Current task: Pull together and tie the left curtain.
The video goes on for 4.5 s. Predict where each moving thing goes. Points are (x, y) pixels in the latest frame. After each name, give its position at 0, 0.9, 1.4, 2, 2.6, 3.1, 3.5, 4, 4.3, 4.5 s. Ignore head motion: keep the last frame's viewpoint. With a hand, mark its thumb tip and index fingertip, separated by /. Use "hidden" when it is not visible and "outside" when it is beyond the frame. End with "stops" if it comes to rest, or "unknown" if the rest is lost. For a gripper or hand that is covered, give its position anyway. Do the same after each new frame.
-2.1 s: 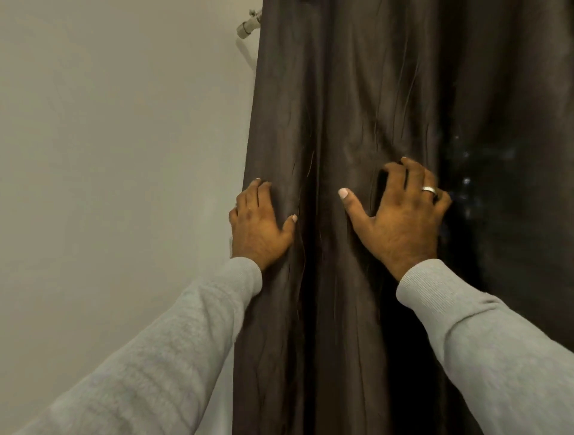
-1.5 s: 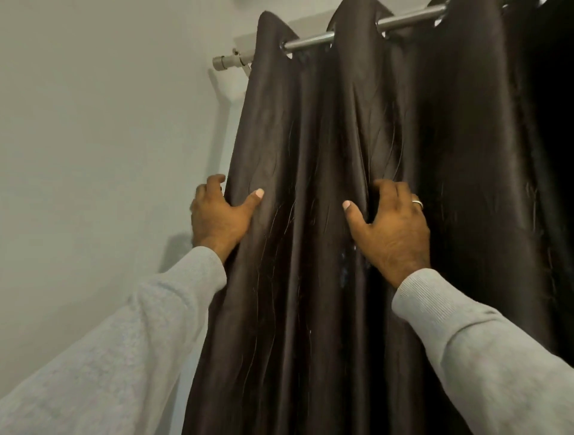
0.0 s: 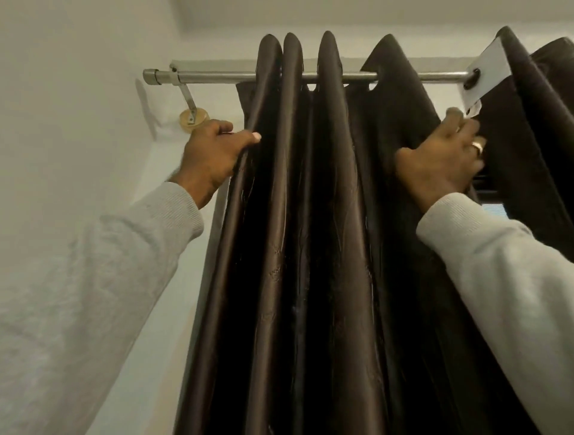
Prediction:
dark brown curtain: (323, 251) (296, 215) (290, 226) (284, 296) (288, 429) outside outside outside outside outside
left hand: (261, 128)/(243, 129) (260, 51)/(296, 97) (244, 86)/(277, 121) (232, 255)/(270, 277) outside outside outside outside outside unknown
right hand: (406, 150)/(444, 121) (344, 61)/(307, 94) (322, 116)/(309, 114) (300, 300)/(293, 279) outside outside outside outside outside unknown

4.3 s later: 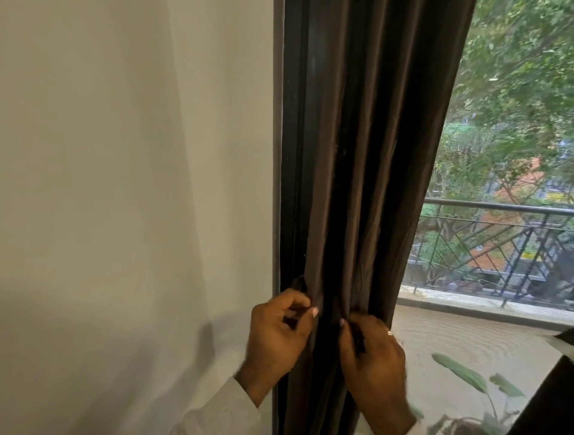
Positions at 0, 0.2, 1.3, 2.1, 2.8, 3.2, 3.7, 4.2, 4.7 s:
dark brown curtain: (361, 220) (369, 222) (367, 243) (362, 279) (361, 271) (352, 264) (339, 262) (351, 259) (348, 256)
left hand: (314, 307)/(313, 306) (322, 328)/(323, 330) (322, 314)/(322, 307) (317, 311)/(315, 316) (305, 315)/(295, 296) (326, 331)/(323, 320) (331, 330)/(334, 322) (338, 326)/(336, 325) (329, 313)/(318, 339)
right hand: (346, 326)/(346, 322) (345, 349)/(345, 336) (355, 344)/(351, 332) (362, 349)/(366, 331) (416, 324)/(450, 313) (364, 354)/(391, 336) (339, 373)/(335, 346) (343, 367)/(333, 336) (366, 335)/(369, 312)

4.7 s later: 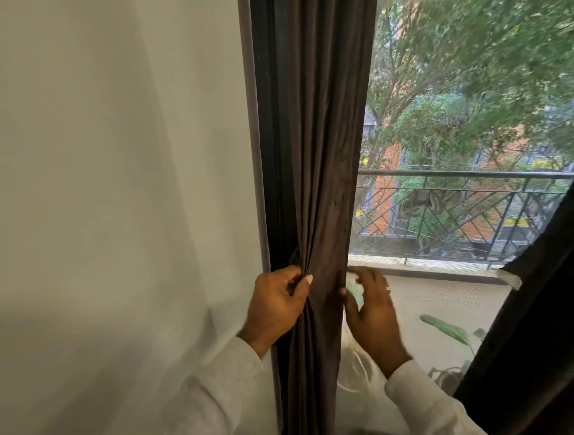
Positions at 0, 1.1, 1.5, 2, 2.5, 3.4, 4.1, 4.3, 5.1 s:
dark brown curtain: (323, 220) (324, 227) (325, 225) (310, 225) (308, 226) (305, 227) (309, 229) (305, 230) (303, 221)
left hand: (310, 273)/(299, 294) (321, 283)/(306, 293) (302, 278)/(291, 298) (316, 284)/(305, 291) (294, 284)/(298, 261) (294, 289)/(298, 281) (306, 276)/(295, 297) (309, 274)/(294, 287) (301, 275)/(292, 294)
right hand: (345, 291)/(347, 270) (322, 324)/(312, 298) (350, 277)/(350, 279) (318, 332)/(308, 298) (328, 283)/(331, 265) (316, 291)/(322, 280) (317, 317)/(316, 287) (316, 324)/(306, 297) (307, 314)/(300, 295)

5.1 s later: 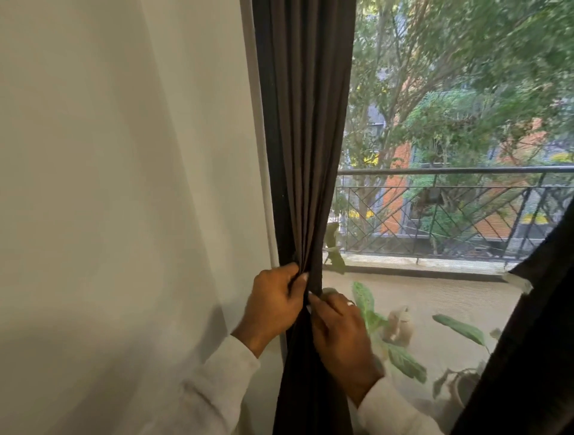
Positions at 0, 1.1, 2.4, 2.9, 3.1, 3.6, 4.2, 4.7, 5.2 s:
dark brown curtain: (308, 220) (309, 228) (328, 222) (336, 224) (335, 220) (319, 219) (325, 220) (324, 222) (326, 225)
brown fabric curtain tie: hidden hidden (325, 301) (339, 318) (341, 318) (341, 269) (342, 275) (333, 276) (330, 278)
left hand: (306, 272)/(299, 290) (312, 274)/(307, 280) (322, 284)/(311, 289) (321, 301)/(329, 288) (335, 304)/(334, 300) (331, 261)/(334, 256) (334, 283)/(333, 262) (325, 279)/(324, 268) (335, 284)/(326, 291)
right hand: (314, 311)/(307, 293) (327, 302)/(323, 289) (326, 299)/(334, 284) (347, 308)/(340, 293) (342, 307)/(336, 293) (349, 283)/(347, 274) (340, 278)/(349, 281) (334, 282)/(346, 285) (337, 264)/(340, 276)

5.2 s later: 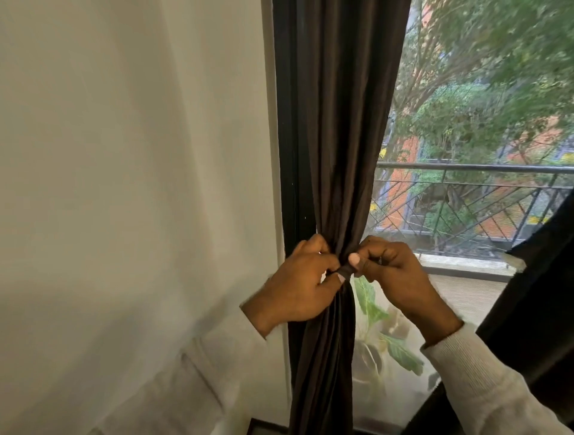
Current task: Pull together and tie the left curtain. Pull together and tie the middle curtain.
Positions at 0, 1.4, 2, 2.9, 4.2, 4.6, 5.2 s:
dark brown curtain: (343, 215) (334, 212) (337, 220) outside stops
dark brown curtain: (529, 318) (529, 318) (529, 318) (529, 318) outside outside outside
brown fabric curtain tie: (343, 269) (329, 272) (324, 274) (354, 266) hidden hidden hidden
left hand: (346, 275)/(336, 282) (325, 284)/(316, 269) (310, 297)/(300, 283) (481, 283)/(468, 282) outside unknown
right hand: (349, 256)/(351, 268) (338, 278)/(337, 266) (352, 252)/(352, 248) (529, 260)/(536, 264) unknown

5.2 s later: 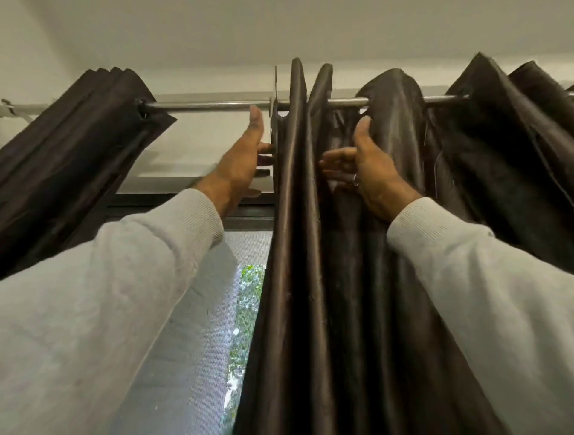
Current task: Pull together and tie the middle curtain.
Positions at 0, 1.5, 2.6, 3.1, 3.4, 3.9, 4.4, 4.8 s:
dark brown curtain: (341, 260) (356, 255) (302, 236) (299, 253) (272, 256) (264, 331) outside outside
left hand: (254, 102)/(284, 144) (240, 72)/(275, 118) (231, 68)/(265, 101) (210, 109)/(259, 139) (214, 146)/(280, 182) (215, 295)/(278, 323) outside outside
right hand: (361, 115)/(323, 159) (413, 33)/(386, 85) (384, 71)/(346, 96) (381, 112)/(344, 132) (355, 141)/(298, 181) (347, 312)/(286, 339) outside outside

